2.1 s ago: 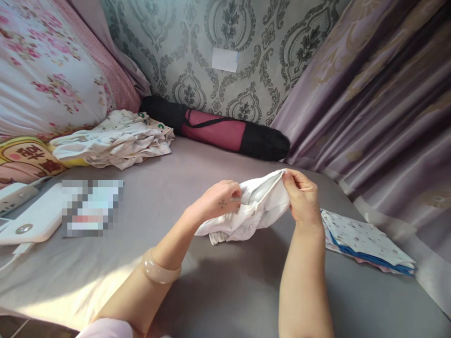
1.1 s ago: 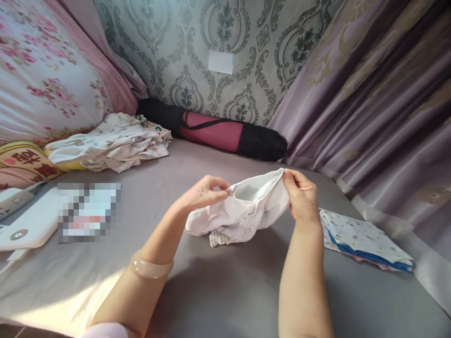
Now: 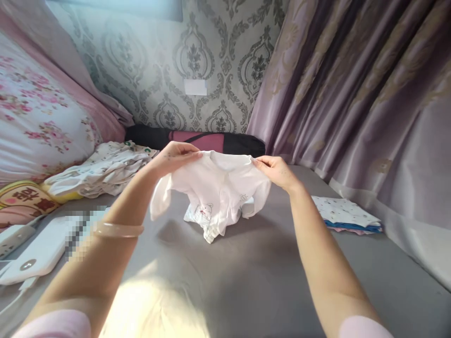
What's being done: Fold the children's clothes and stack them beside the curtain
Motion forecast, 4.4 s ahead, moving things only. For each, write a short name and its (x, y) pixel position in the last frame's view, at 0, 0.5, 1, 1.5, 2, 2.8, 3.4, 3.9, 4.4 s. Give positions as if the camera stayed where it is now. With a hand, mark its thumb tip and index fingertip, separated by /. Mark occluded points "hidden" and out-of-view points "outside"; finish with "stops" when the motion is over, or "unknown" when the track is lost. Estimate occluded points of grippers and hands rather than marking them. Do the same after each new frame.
white baby shirt with bear print: (217, 190) (225, 169) (230, 168) (226, 180) (231, 161) (238, 160) (237, 167) (236, 164) (238, 156)
left hand: (203, 156)/(203, 158) (200, 137)/(199, 140) unknown
right hand: (254, 161)/(249, 165) (265, 148)/(259, 149) (260, 147)/(254, 150) (258, 145)/(252, 148) (264, 137)/(260, 139) (264, 140)/(258, 144) (264, 139)/(260, 142) (270, 137)/(262, 140) (266, 136)/(259, 139)

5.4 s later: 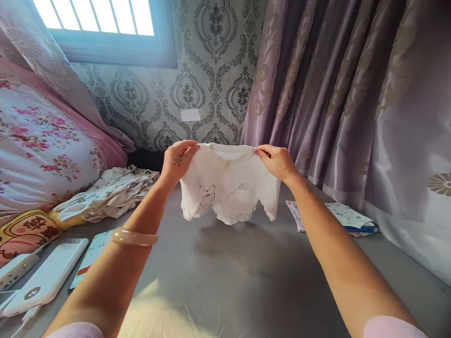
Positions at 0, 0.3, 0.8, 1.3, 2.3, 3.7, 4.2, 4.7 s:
white baby shirt with bear print: (227, 185) (224, 193) (224, 252) (225, 248) (221, 234) (223, 229) (219, 226) (218, 226)
left hand: (197, 147)/(198, 147) (186, 154)/(189, 151) (201, 194)/(197, 200) (202, 202)/(202, 206) (209, 193)/(207, 197) (235, 201)/(239, 201) (241, 203)/(243, 200) (245, 204)/(245, 199)
right hand: (255, 151)/(253, 151) (267, 158)/(262, 157) (245, 192)/(244, 196) (237, 202)/(237, 205) (231, 193)/(230, 194) (269, 204)/(271, 210) (264, 216)/(264, 215) (272, 211)/(277, 216)

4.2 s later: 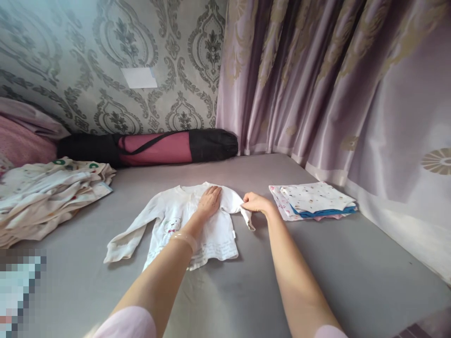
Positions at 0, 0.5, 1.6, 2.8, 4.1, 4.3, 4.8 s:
left hand: (219, 194)/(222, 189) (223, 195)/(224, 189) (225, 197)/(224, 189) (118, 223)/(117, 226) (81, 240)/(81, 240) (84, 231)/(82, 242) (84, 231)/(85, 230)
right hand: (245, 208)/(244, 206) (253, 200)/(259, 205) (245, 202)/(240, 201) (230, 205)/(227, 208) (155, 204)/(160, 192) (154, 205)/(158, 194) unknown

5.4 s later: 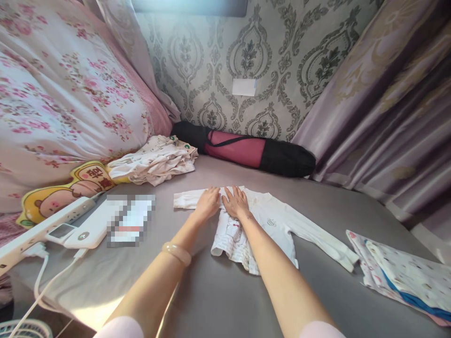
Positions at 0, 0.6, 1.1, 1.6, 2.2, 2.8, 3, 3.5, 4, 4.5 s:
left hand: (217, 195)/(220, 190) (199, 200)/(197, 192) (193, 202)/(191, 192) (225, 259)/(214, 243) (211, 242)/(222, 235) (201, 242)/(216, 241) (211, 249)/(228, 240) (246, 250)/(235, 257) (255, 264)/(256, 263) (249, 252)/(237, 266)
right hand: (224, 196)/(226, 188) (224, 197)/(226, 189) (246, 195)/(245, 186) (293, 264)/(293, 262) (304, 279)/(287, 265) (315, 288)/(293, 280) (302, 280)/(290, 275) (265, 265)/(262, 272) (272, 252)/(267, 252) (258, 275)/(254, 279)

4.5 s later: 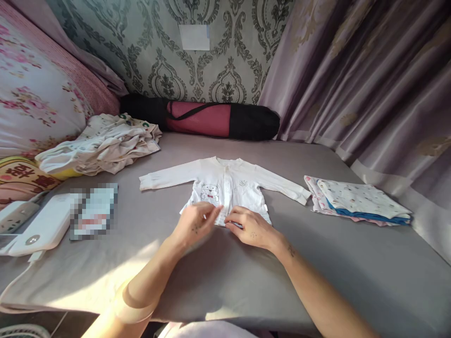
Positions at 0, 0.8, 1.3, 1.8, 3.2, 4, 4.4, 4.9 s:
left hand: (219, 209)/(211, 222) (189, 203)/(187, 207) (184, 208)/(181, 214) (181, 211)/(175, 222) (224, 208)/(223, 208) (230, 219)/(227, 201) stops
right hand: (229, 224)/(227, 229) (189, 177)/(188, 177) (193, 173)/(190, 172) (199, 187)/(208, 174) (237, 190)/(233, 182) (240, 226)/(233, 207) (252, 267)/(240, 236) (300, 181)/(304, 178)

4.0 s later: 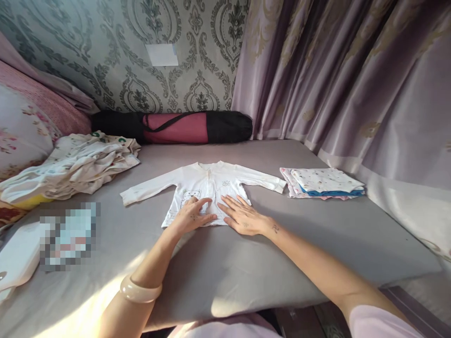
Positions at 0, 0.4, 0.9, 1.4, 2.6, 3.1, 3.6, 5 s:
white baby shirt with bear print: (208, 193) (208, 193) (208, 193) (211, 194) (216, 197) (214, 198) hidden (215, 199)
left hand: (216, 216)/(212, 201) (216, 217)/(213, 202) (216, 217)/(212, 202) (216, 215)/(213, 202) (239, 179)/(240, 168) (233, 173)/(233, 166) unknown
right hand: (225, 220)/(218, 205) (239, 255)/(226, 229) (274, 172)/(278, 169) (275, 181)/(275, 179) (257, 150)/(257, 149) (243, 147)/(243, 150) (257, 148)/(241, 150) (226, 174)/(231, 166)

